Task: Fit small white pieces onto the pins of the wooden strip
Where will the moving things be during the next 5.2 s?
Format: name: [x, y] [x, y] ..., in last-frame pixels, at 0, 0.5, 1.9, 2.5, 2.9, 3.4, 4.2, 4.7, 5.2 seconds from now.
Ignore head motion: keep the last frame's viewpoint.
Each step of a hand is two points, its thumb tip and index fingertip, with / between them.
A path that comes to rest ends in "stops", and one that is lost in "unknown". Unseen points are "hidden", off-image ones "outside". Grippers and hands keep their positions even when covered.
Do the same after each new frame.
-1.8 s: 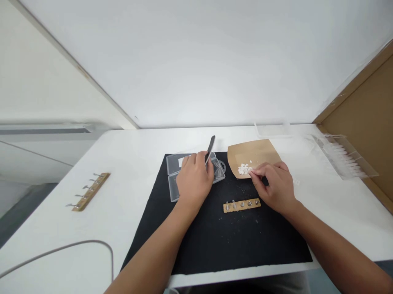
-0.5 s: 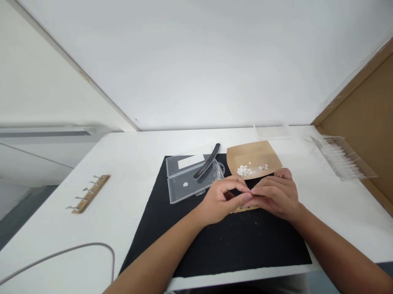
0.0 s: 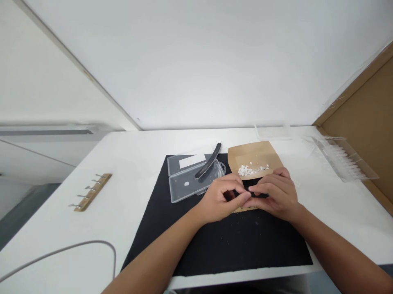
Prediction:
small clear nail tip: [250, 193] [244, 202] hidden hidden hidden [242, 205] stops
left hand: [250, 194]/[246, 200] [236, 190]/[236, 185] [244, 207]/[244, 210] [246, 208]/[239, 215] [243, 205]/[235, 213] [211, 169]/[210, 171] [217, 175]/[217, 172] [218, 173]/[217, 173] [217, 170]/[215, 173]
right hand: [244, 198]/[254, 191] [237, 217]/[251, 201] [237, 207]/[251, 203] [241, 204]/[252, 204] [239, 205]/[252, 204] [236, 212]/[250, 202] stops

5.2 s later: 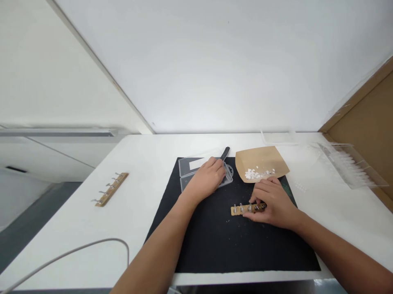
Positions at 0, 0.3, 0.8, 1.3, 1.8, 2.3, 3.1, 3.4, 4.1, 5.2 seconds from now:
black curved nail file: [223, 156] [223, 156] [223, 156] [223, 156] [223, 156] [223, 156] [223, 161] [230, 159] [256, 175] [255, 175]
small clear nail tip: hidden [226, 167] [255, 186] [255, 185] [256, 186] [261, 181] [263, 174] [264, 174] [269, 169] [269, 165]
left hand: [225, 173]/[223, 176] [226, 168]/[227, 170] [251, 191]/[258, 189] [252, 189]/[257, 186] [254, 187]/[257, 187] [230, 166]/[231, 164] [217, 165]/[215, 165] [226, 164]/[226, 163] [248, 183]/[248, 181] [250, 182]/[250, 180]
right hand: [245, 213]/[255, 204] [245, 214]/[254, 202] [250, 198]/[252, 195] [253, 198]/[255, 194] [258, 187]/[257, 185] [264, 183]/[264, 187] [265, 176]/[264, 178] [266, 175]/[268, 180] [270, 172]/[272, 176] [271, 167]/[272, 171]

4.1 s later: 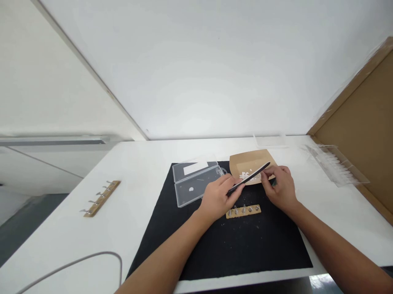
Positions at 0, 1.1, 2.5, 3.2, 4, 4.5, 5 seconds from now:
small clear nail tip: [262, 171] [261, 168] [257, 170] [252, 173] [252, 170] [252, 173] [249, 176]
right hand: [263, 174]/[264, 178] [263, 169]/[265, 173] [257, 172]/[260, 178] [252, 174]/[256, 181] [253, 173]/[256, 179] [253, 172]/[256, 178] [251, 174]/[256, 181]

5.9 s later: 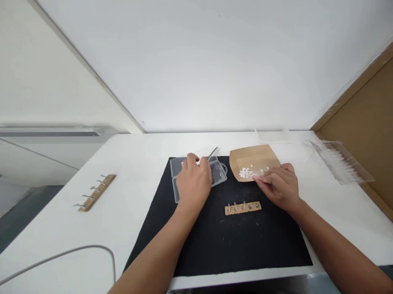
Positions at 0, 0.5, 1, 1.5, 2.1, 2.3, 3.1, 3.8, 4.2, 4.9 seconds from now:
small clear nail tip: [253, 176] [249, 184] [253, 192] [256, 195] [254, 195] [253, 201] hidden hidden hidden hidden
left hand: [208, 163]/[205, 165] [245, 187]/[247, 181] [251, 192]/[252, 188] [256, 197]/[257, 193] [253, 197]/[250, 191] [248, 195]/[245, 187] [243, 207]/[252, 205] [246, 214]/[251, 211] [240, 192]/[242, 196] [218, 166]/[214, 164]
right hand: [257, 177]/[265, 184] [254, 184]/[263, 192] [255, 193]/[261, 199] [254, 198]/[261, 198] [250, 201]/[257, 194] [250, 214]/[256, 198] [250, 218]/[257, 204] [249, 217]/[257, 205] [250, 208]/[252, 203] [248, 207]/[255, 207]

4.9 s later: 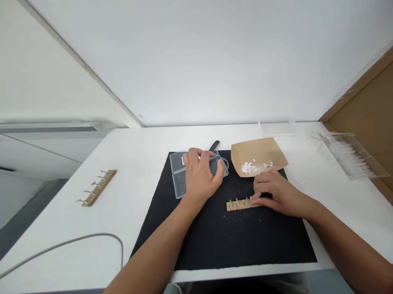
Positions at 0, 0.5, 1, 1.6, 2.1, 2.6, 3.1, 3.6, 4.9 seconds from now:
black curved nail file: [212, 149] [212, 149] [212, 149] [212, 149] [212, 149] [212, 149] [211, 152] [218, 151] [251, 168]
brown paper tray of white pieces: [259, 157] [259, 157] [259, 157] [259, 157] [259, 157] [259, 157] [259, 157] [259, 157] [269, 162]
small clear nail tip: hidden hidden hidden hidden [247, 178] [249, 179] [266, 166] [266, 163] [265, 160]
left hand: [218, 161]/[215, 158] [215, 163]/[215, 165] [217, 164]/[217, 161] [218, 159]/[219, 162] [246, 178]/[245, 183] [249, 176]/[246, 184] [214, 160]/[206, 156] [216, 157]/[215, 150] [246, 171]/[247, 167]
right hand: [250, 203]/[258, 203] [250, 203]/[258, 203] [250, 203]/[257, 203] [251, 202]/[255, 201] [247, 189]/[251, 179] [253, 183]/[253, 183] [270, 163]/[269, 167] [267, 163]/[267, 168] [267, 161]/[267, 165]

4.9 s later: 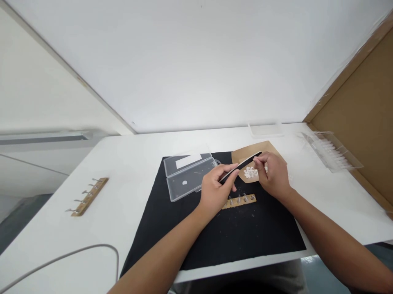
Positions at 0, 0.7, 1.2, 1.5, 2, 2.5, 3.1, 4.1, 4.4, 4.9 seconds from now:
black curved nail file: [240, 166] [240, 168] [238, 166] [237, 166] [240, 167] [238, 165] [209, 160] [201, 160] stops
small clear nail tip: [254, 158] [250, 160] [247, 162] [245, 164] [248, 161] [244, 162] [247, 163] [246, 181] [248, 185] [249, 185]
left hand: [237, 170]/[238, 166] [239, 172]/[240, 169] [237, 171]/[239, 168] [236, 169]/[237, 167] [238, 172]/[239, 169] [236, 170]/[237, 167] [210, 161]/[200, 155] [245, 181]/[242, 173] [247, 183]/[241, 175] [250, 186]/[238, 179]
right hand: [255, 160]/[256, 164] [251, 161]/[254, 168] [248, 162]/[252, 169] [248, 161]/[253, 168] [248, 161]/[252, 167] [246, 161]/[251, 168] [248, 162]/[253, 166] [248, 183]/[255, 191] [246, 187]/[255, 190] [245, 190]/[249, 184]

